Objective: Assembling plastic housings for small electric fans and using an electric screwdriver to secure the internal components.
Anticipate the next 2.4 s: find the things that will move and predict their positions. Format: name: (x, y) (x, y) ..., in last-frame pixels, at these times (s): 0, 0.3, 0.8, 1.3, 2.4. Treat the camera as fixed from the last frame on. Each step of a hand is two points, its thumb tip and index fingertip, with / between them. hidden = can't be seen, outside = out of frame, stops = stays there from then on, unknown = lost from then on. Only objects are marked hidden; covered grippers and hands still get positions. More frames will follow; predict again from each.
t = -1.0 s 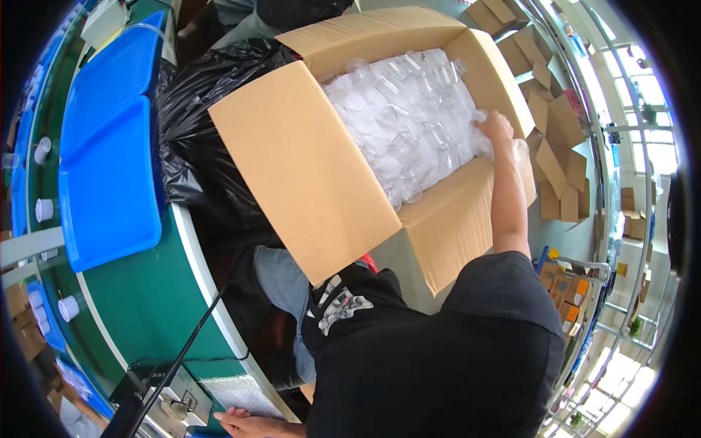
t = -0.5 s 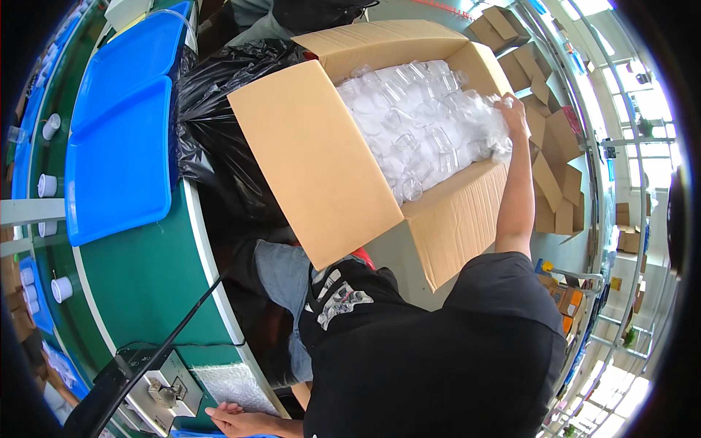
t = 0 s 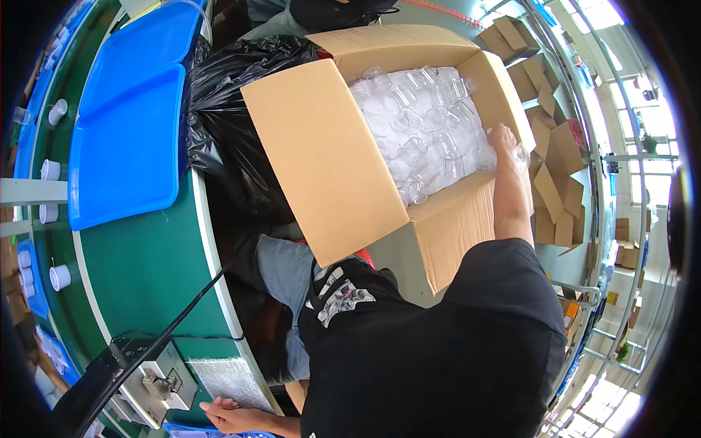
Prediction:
clear plastic liner bag: (486, 151) (493, 132) (483, 158) (482, 157) (451, 88)
right hand: (491, 128)/(497, 128) (502, 119)/(506, 119) (480, 152)/(485, 143) (482, 148)/(484, 143) (463, 76)/(467, 78)

